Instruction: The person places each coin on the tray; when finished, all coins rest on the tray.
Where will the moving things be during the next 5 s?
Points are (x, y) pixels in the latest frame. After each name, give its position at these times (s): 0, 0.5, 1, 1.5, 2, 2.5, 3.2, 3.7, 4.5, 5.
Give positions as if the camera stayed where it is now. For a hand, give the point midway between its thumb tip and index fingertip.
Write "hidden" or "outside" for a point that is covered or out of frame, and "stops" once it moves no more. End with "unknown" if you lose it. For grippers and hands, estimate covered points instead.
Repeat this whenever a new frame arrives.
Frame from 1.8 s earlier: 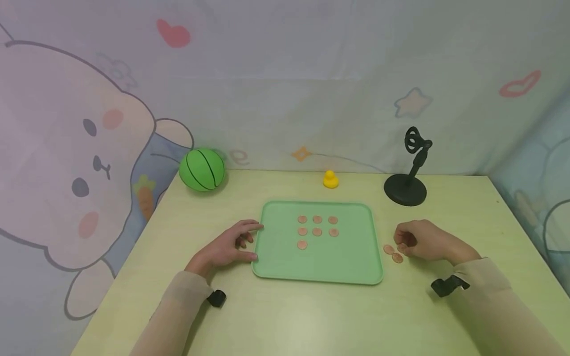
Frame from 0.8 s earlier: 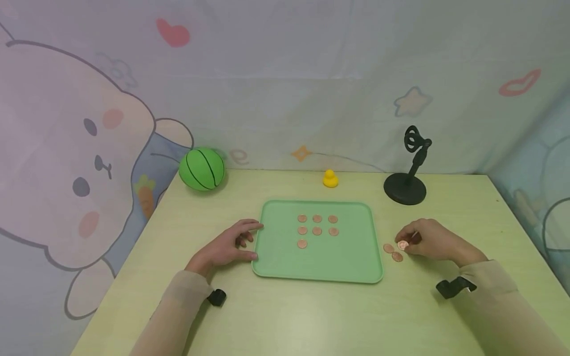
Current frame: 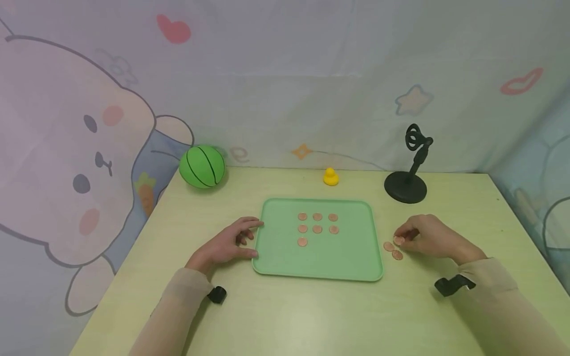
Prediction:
copper coin: (399, 240) (374, 231) (343, 236) (324, 240) (318, 242) stops
right hand: (387, 239) (364, 230) (335, 232) (320, 237) (315, 239) (314, 239) (333, 229) (369, 230) (387, 248) (387, 249)

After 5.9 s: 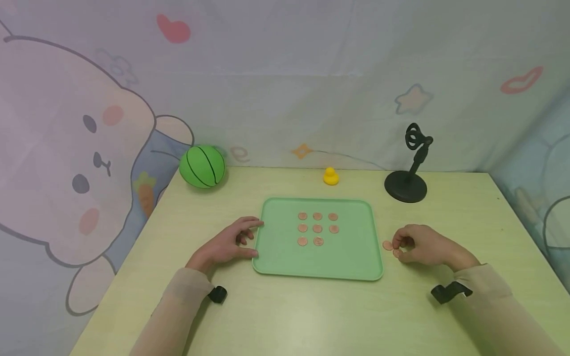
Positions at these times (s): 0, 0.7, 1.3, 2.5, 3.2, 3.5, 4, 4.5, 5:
copper coin: (396, 253) (396, 253) (395, 253) (393, 247) (364, 240) (352, 241) (342, 242) (337, 243) (336, 243)
right hand: (386, 249) (386, 248) (384, 248) (381, 244) (355, 239) (345, 240) (335, 239) stops

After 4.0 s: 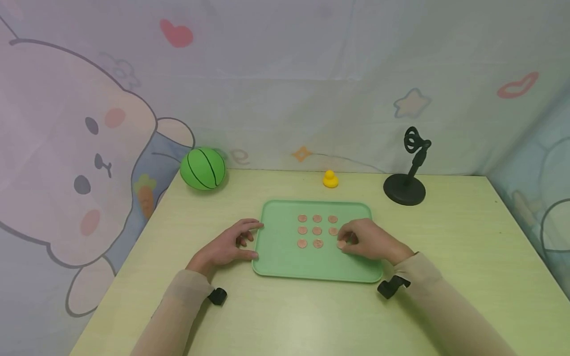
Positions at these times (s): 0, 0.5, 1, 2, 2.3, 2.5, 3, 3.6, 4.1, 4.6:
left hand: (260, 236) (260, 236) (260, 237) (261, 236) (261, 236) (261, 237) (261, 236) (261, 233) (256, 206) (254, 207)
right hand: (334, 241) (331, 240) (330, 240) (331, 241) (331, 241) (331, 241) (332, 241) (351, 231) (394, 203) (386, 227)

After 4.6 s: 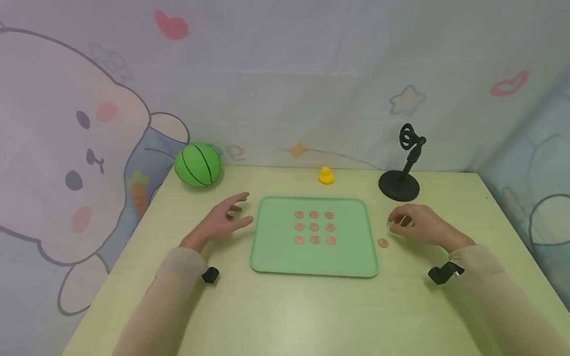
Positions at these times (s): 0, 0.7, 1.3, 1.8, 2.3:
left hand: (251, 204) (258, 224) (257, 230) stops
right hand: (381, 224) (373, 240) stops

